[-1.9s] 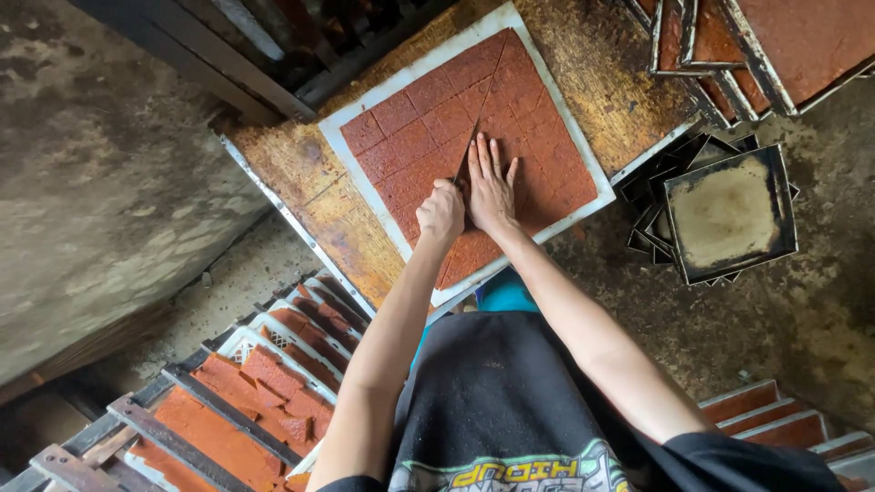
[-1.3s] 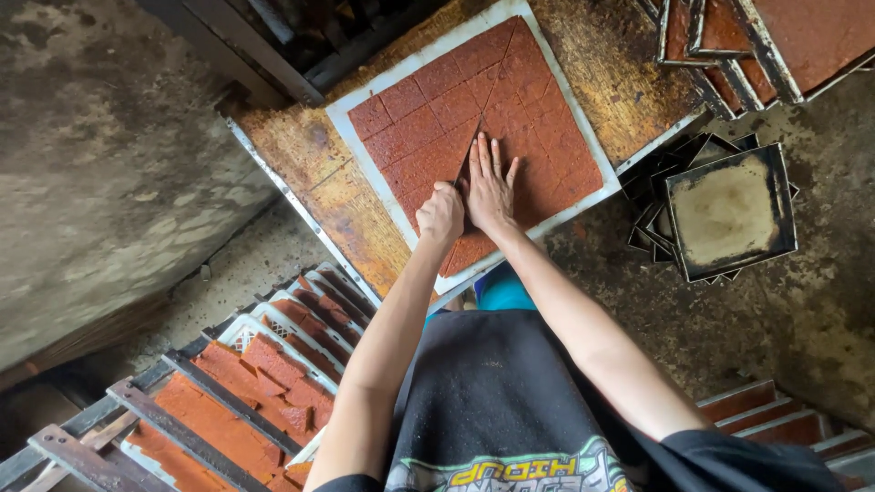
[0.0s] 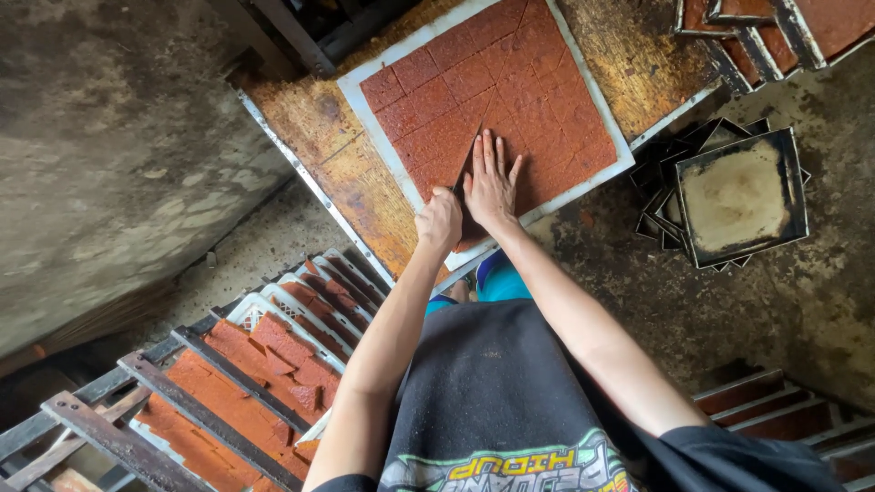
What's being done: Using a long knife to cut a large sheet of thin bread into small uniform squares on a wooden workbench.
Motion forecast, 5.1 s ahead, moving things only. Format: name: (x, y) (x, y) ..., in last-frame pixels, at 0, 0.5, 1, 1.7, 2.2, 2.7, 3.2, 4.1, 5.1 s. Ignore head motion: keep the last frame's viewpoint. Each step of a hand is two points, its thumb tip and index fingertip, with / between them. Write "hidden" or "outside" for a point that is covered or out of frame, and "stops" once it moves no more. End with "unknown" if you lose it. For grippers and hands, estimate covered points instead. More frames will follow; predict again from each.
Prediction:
long knife with dark handle: (463, 167) (460, 178) (454, 194) (449, 202) (450, 196) (444, 199) (435, 218) (401, 157) (424, 183)
left hand: (448, 200)/(434, 188) (445, 212)/(430, 204) (441, 228)/(425, 224) (442, 236)/(419, 225) (441, 232)/(421, 223) (436, 238)/(421, 238) (424, 259)/(411, 258) (417, 195)/(408, 196) (433, 222)/(425, 227)
right hand: (466, 176)/(477, 135) (458, 200)/(468, 159) (449, 224)/(460, 183) (449, 260)/(449, 206) (444, 234)/(452, 197) (441, 235)/(448, 191) (427, 233)/(446, 187) (469, 240)/(474, 185) (453, 249)/(447, 195)

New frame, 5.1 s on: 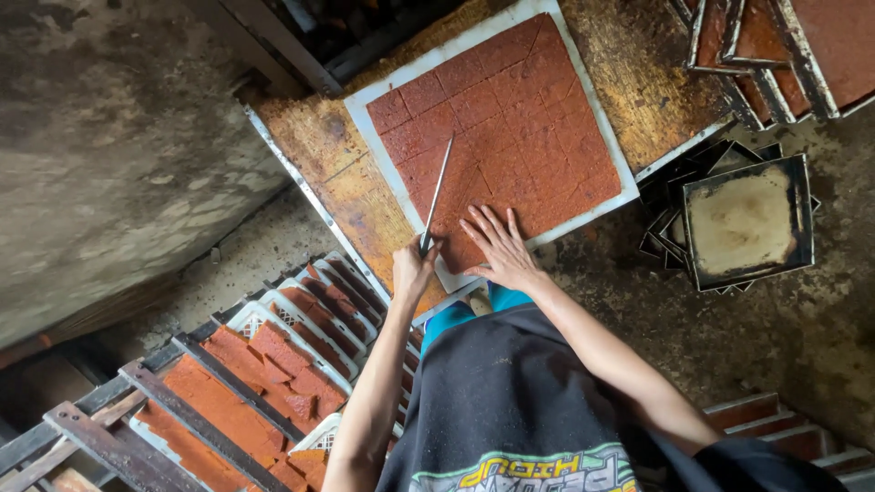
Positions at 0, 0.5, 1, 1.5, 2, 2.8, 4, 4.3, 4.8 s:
long knife with dark handle: (435, 205) (475, 70) (499, 35) (497, 48) (495, 67) (489, 85) (470, 124) (466, 138) (453, 158)
left hand: (442, 244)/(434, 248) (474, 108)/(457, 115) (496, 58)/(481, 73) (486, 80)/(464, 69) (481, 107)/(461, 95) (471, 117)/(458, 106) (454, 156)/(440, 142) (448, 166)/(435, 150) (444, 192)/(425, 182)
right hand: (461, 275)/(458, 221) (498, 92)/(512, 52) (498, 55)/(507, 20) (494, 55)/(507, 21) (500, 61)/(514, 20) (488, 112)/(497, 70) (470, 172)/(478, 121) (466, 170)/(478, 122) (460, 166)/(476, 119)

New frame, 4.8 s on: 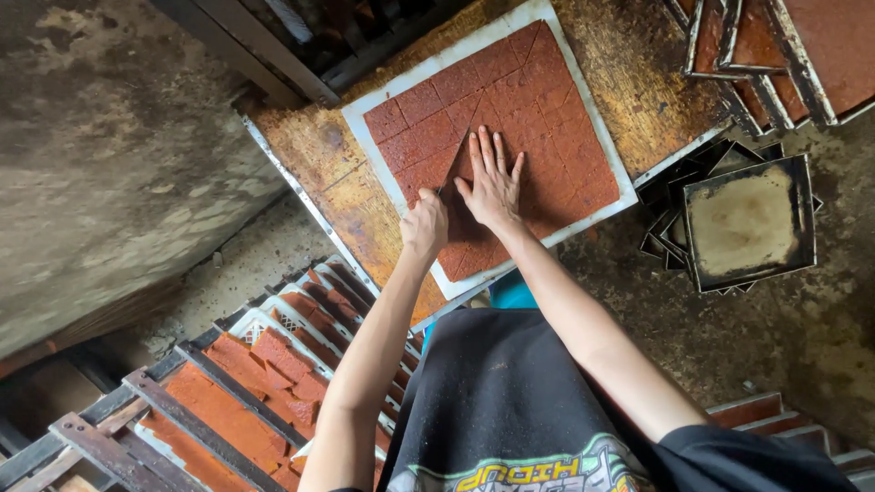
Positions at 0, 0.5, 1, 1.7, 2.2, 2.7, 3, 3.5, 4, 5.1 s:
long knife with dark handle: (450, 169) (448, 177) (441, 189) (435, 208) (427, 222) (400, 278) (382, 281) (442, 93) (459, 62) (455, 81)
left hand: (440, 204)/(422, 194) (435, 208)/(421, 194) (427, 221)/(413, 206) (429, 234)/(411, 226) (415, 261)/(402, 251) (385, 332)/(375, 330) (387, 325)/(376, 325) (442, 140)/(426, 143) (450, 98)/(432, 97) (438, 113)/(423, 98)
right hand: (456, 179)/(471, 133) (442, 240)/(445, 189) (440, 243)/(445, 192) (432, 242)/(441, 200) (426, 235)/(440, 193) (423, 233)/(438, 193) (403, 231)/(418, 188) (438, 183)/(449, 147) (460, 115)/(464, 65) (455, 117)/(463, 71)

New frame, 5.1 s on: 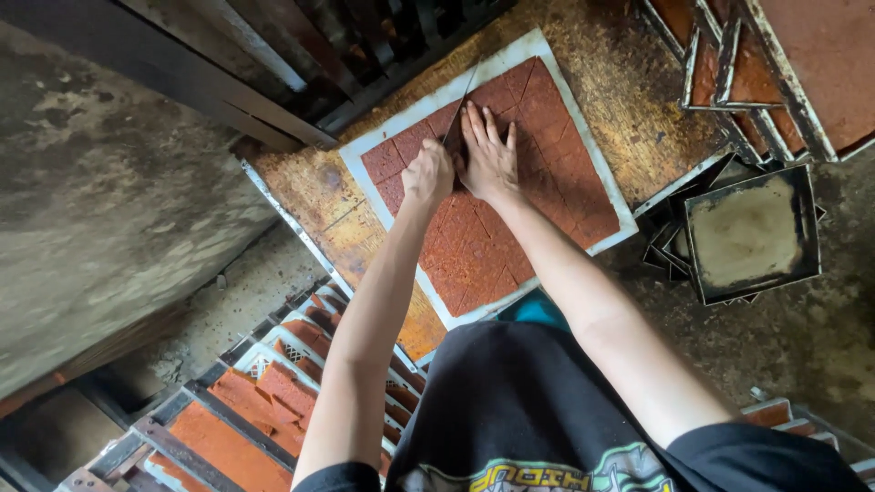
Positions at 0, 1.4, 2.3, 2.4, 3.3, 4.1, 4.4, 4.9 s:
long knife with dark handle: (455, 120) (438, 180) (425, 205) (421, 215) (377, 306) (408, 145) (414, 141) (415, 136)
left hand: (440, 151)/(423, 138) (423, 216)/(405, 200) (417, 243)/(399, 225) (413, 252)/(396, 240) (372, 359)/(361, 360) (410, 169)/(396, 180) (415, 162)/(397, 172) (413, 161)/(392, 157)
right hand: (456, 158)/(463, 112) (440, 206)/(449, 158) (425, 253)/(427, 211) (422, 252)/(426, 210) (417, 245)/(421, 204) (420, 201)/(423, 152) (437, 190)/(417, 138) (426, 188)/(418, 140)

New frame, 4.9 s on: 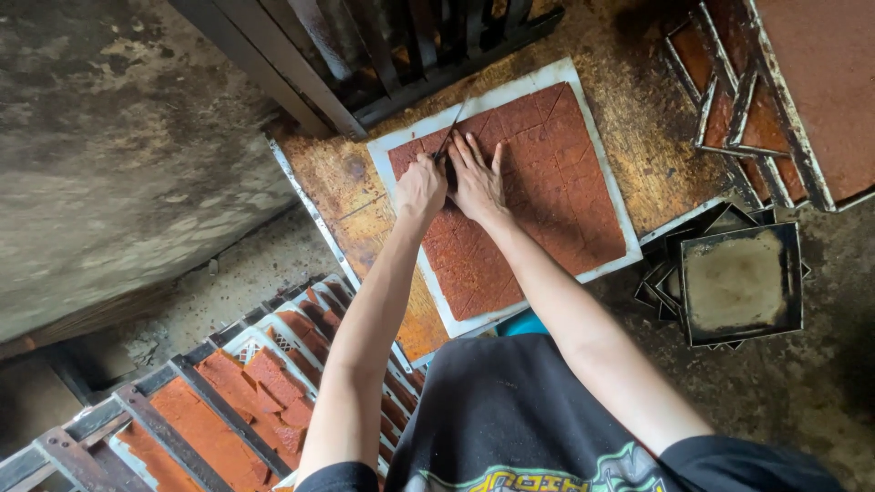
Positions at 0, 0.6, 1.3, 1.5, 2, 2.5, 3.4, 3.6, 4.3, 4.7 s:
long knife with dark handle: (446, 141) (445, 146) (438, 160) (437, 162) (429, 177) (414, 206) (370, 260) (379, 208) (409, 152) (410, 153)
left hand: (440, 164)/(419, 158) (434, 174)/(411, 163) (426, 194)/(402, 184) (427, 192)/(402, 184) (422, 207)/(400, 210) (411, 237)/(391, 243) (375, 293)/(369, 305) (381, 238)/(373, 251) (405, 175)/(389, 190) (406, 176)/(390, 189)
right hand: (450, 192)/(450, 144) (446, 184)/(450, 143) (433, 221)/(429, 184) (432, 226)/(430, 190) (431, 221)/(430, 185) (431, 219)/(432, 184) (396, 202)/(405, 156) (397, 193)/(420, 150) (406, 200)/(413, 155) (405, 197)/(412, 157)

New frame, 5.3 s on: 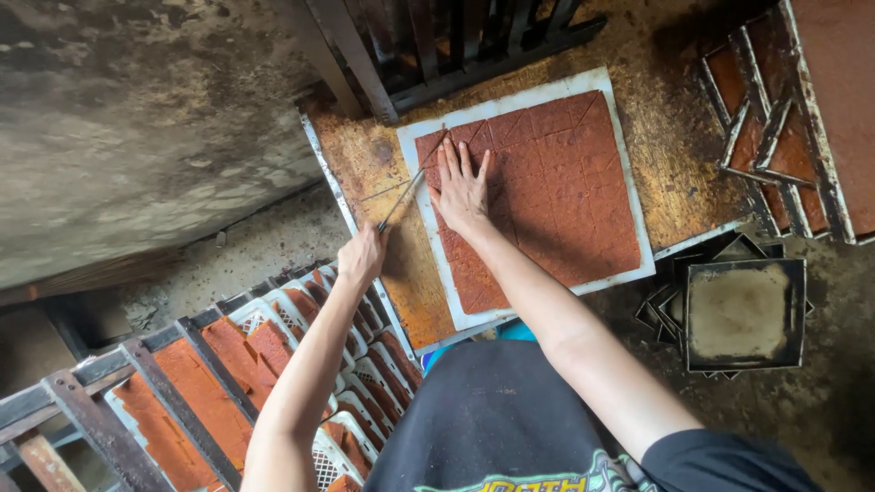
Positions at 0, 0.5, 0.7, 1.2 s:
long knife with dark handle: (399, 202) (380, 247) (400, 252) (406, 242)
left hand: (390, 228)/(374, 238) (382, 286)/(375, 297) (404, 293)/(393, 294) (417, 284)/(401, 284)
right hand: (429, 188)/(440, 148) (410, 168)/(420, 132) (419, 165)/(422, 131) (529, 231)/(549, 196)

